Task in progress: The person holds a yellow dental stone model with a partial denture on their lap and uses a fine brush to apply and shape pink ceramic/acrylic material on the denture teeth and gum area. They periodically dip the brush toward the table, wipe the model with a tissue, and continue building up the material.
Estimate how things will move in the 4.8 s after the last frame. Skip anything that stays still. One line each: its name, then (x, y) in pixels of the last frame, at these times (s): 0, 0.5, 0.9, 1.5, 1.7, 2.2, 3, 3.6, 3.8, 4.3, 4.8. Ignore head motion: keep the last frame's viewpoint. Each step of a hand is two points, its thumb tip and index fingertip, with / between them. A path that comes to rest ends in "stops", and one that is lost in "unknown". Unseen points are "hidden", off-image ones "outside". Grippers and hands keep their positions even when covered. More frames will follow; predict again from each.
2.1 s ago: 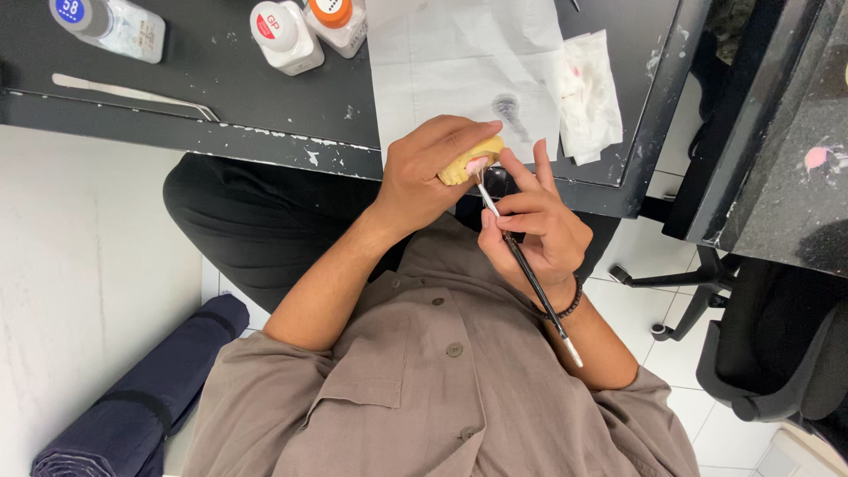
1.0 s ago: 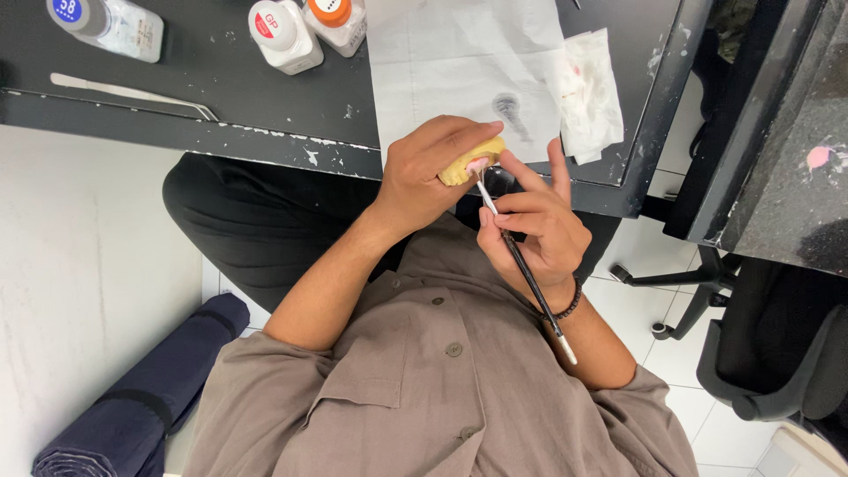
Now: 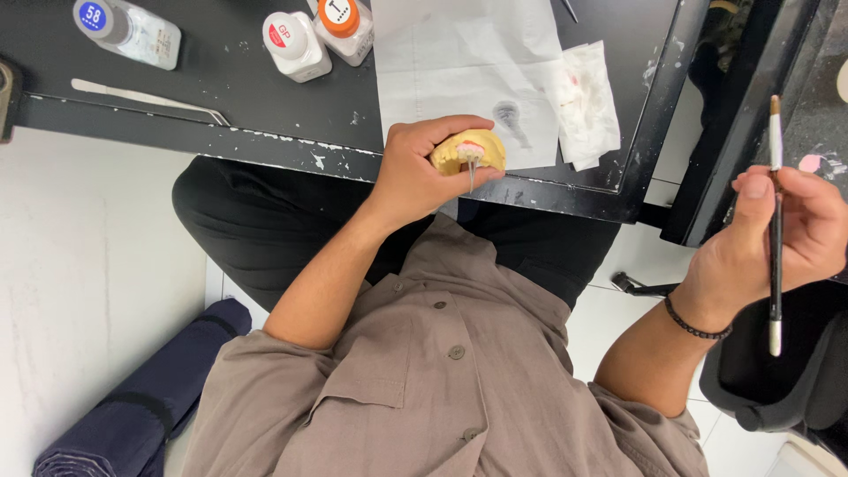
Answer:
fine black-handled brush: (775, 225) outside outside outside outside outside (573, 250) (543, 249) (541, 251) stops
left hand: (499, 176)/(493, 126) (485, 180)/(485, 130) (484, 180)/(482, 132) (483, 180)/(480, 132) (483, 180)/(482, 131) (485, 180)/(484, 130) (492, 179)/(493, 129) (488, 175)/(496, 128) (489, 174)/(496, 126) stops
right hand: (769, 178)/(781, 180) outside outside outside outside outside (530, 204)/(551, 208) (499, 206)/(516, 203) (496, 207)/(510, 203) (501, 213)/(515, 210) (495, 205)/(510, 202)

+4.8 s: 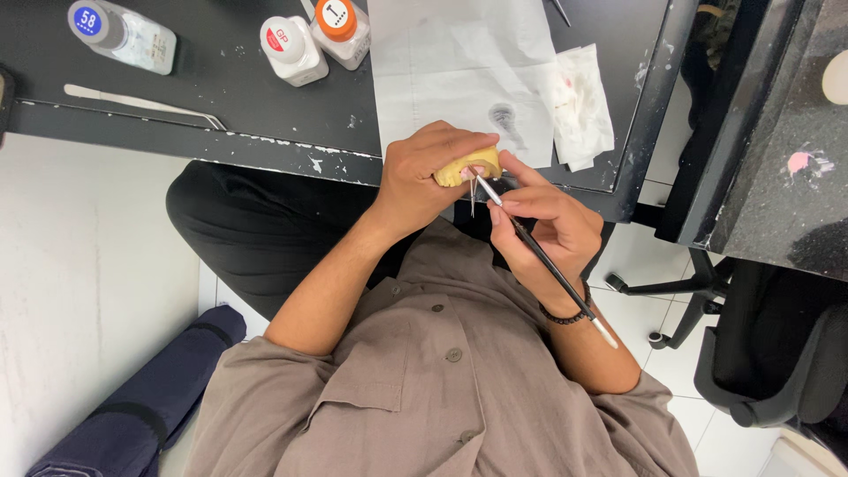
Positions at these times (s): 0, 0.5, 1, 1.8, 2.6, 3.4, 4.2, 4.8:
fine black-handled brush: (542, 256) (541, 261) (535, 264) (532, 268) (528, 269) (526, 270) (528, 274) (565, 256)

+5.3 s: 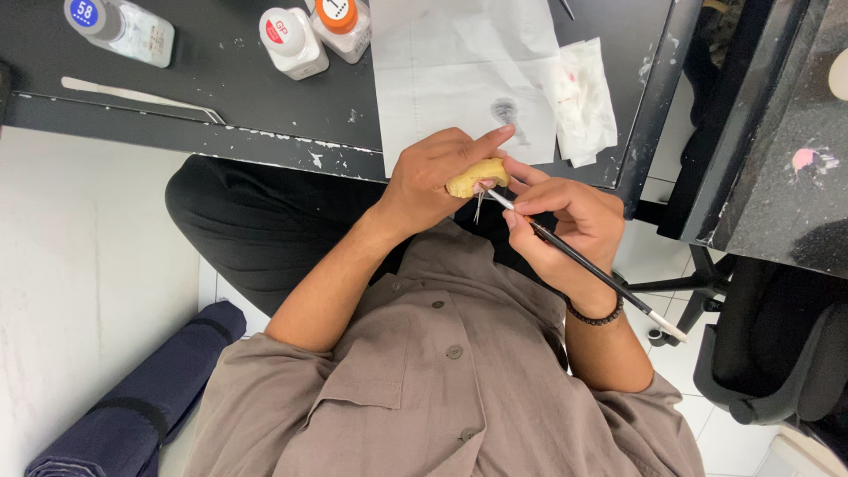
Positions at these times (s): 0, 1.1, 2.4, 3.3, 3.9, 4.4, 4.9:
yellow dental stone model: (477, 178) (475, 176) (454, 157) (461, 155) (466, 161) stops
fine black-handled brush: (580, 260) (721, 252) hidden (675, 231) (611, 228) (563, 256) (558, 254)
left hand: (498, 179)/(511, 126) (497, 180)/(503, 117) (477, 169)/(477, 129) (483, 172)/(483, 133) (485, 174)/(487, 138) (495, 173)/(492, 142) (489, 179)/(489, 140)
right hand: (509, 206)/(521, 206) (678, 180)/(693, 189) unknown

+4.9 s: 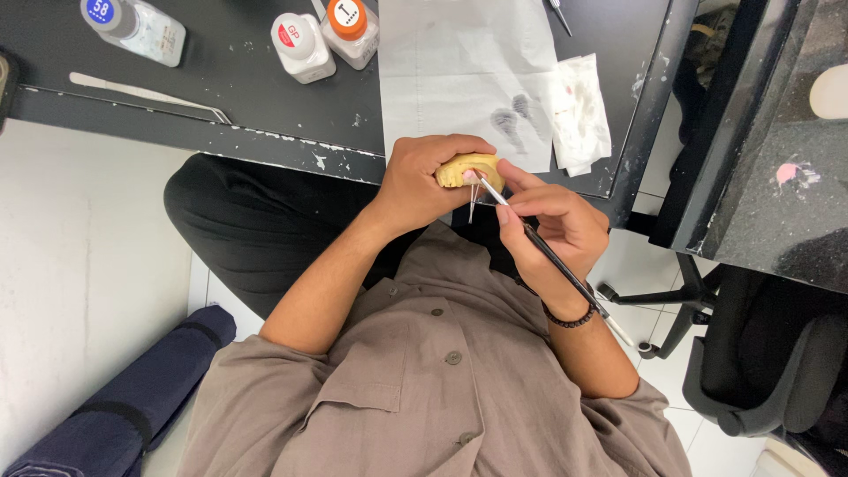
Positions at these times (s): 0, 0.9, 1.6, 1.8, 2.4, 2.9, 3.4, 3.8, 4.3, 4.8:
fine black-handled brush: (554, 260) (545, 70) (550, 188) (532, 196) (534, 193) (610, 223) (545, 255) (544, 258) (549, 257) (539, 260)
large white tissue sheet: (466, 78) (461, 72) (453, 98) (450, 115) (450, 119) (465, 78) stops
right hand: (503, 205)/(516, 204) (516, 50)/(551, 50) (494, 171)/(502, 158) (485, 178)/(479, 164) (500, 171)/(495, 160) (561, 168)/(558, 152) (494, 207)/(511, 210) (493, 207)/(510, 210) (498, 202)/(519, 205) (490, 205)/(510, 208)

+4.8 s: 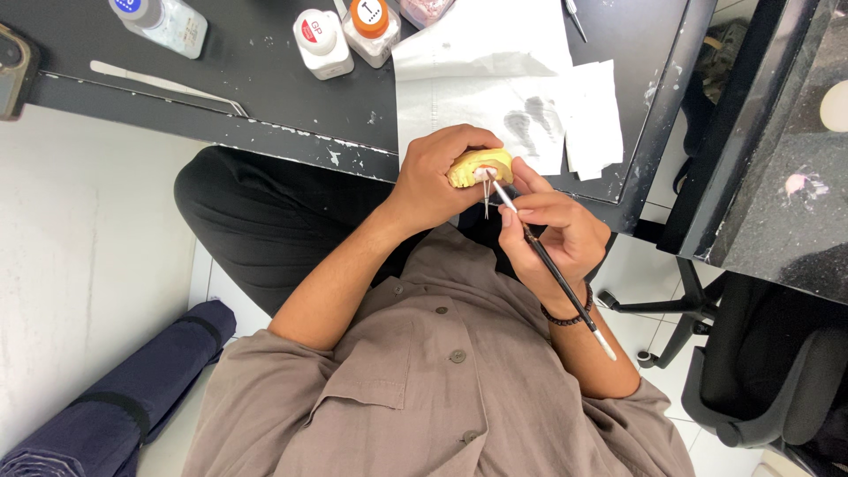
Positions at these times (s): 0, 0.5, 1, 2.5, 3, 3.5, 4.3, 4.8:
yellow dental stone model: (481, 167) (484, 175) (487, 181) (487, 181) (488, 181) (491, 188) (484, 181) (486, 176)
fine black-handled brush: (549, 262) (581, 260) (580, 263) (562, 274) (571, 277) (578, 279) (549, 278) (565, 273)
left hand: (499, 181)/(496, 144) (501, 181)/(506, 150) (505, 182)/(512, 155) (507, 185)/(511, 154) (507, 187)/(513, 155) (508, 187)/(518, 163) (508, 185)/(510, 154) (506, 188)/(504, 151)
right hand: (501, 207)/(521, 210) (519, 203)/(540, 211) (516, 204)/(535, 216) (512, 213)/(529, 221) (515, 213)/(533, 221) (517, 217)/(534, 223) (505, 218)/(522, 226) (524, 212)/(541, 212)

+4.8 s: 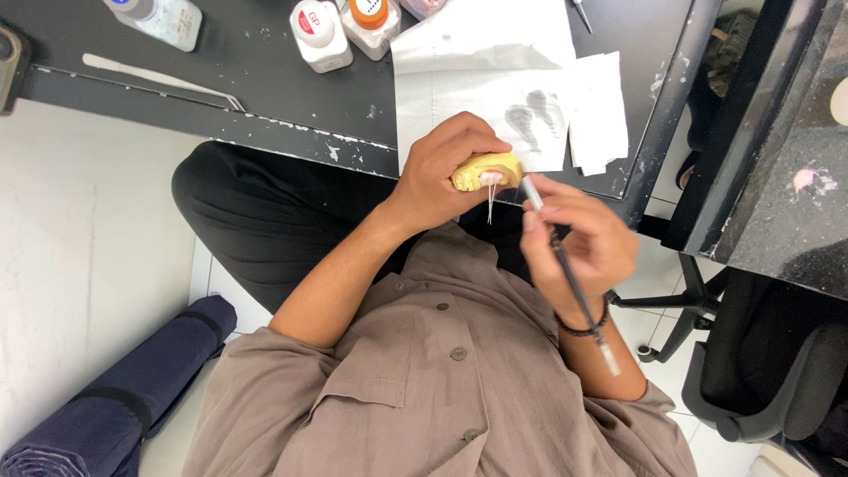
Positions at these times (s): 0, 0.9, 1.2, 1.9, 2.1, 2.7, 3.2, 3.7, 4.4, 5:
yellow dental stone model: (488, 171) (486, 171) (485, 170) (484, 170) (485, 170) (489, 191) (485, 206) (480, 218) (486, 146) (467, 114)
fine black-handled brush: (568, 270) (545, 273) (539, 273) (538, 272) (544, 271) (600, 258) (620, 247) (623, 197) (586, 208) (496, 200)
left hand: (508, 184)/(506, 146) (504, 177)/(497, 148) (501, 177)/(496, 146) (505, 179)/(496, 147) (504, 177)/(496, 147) (503, 212)/(515, 179) (483, 231)/(507, 199) (473, 243)/(502, 216) (502, 169)/(517, 112) (441, 128)/(461, 46)
right hand: (527, 208)/(544, 208) (499, 207)/(516, 210) (497, 209)/(516, 212) (495, 210)/(512, 211) (500, 207)/(517, 209) (526, 204)/(543, 207) (531, 210)/(551, 213) (525, 201)/(546, 204) (571, 172)/(574, 160) (449, 161)/(492, 182)

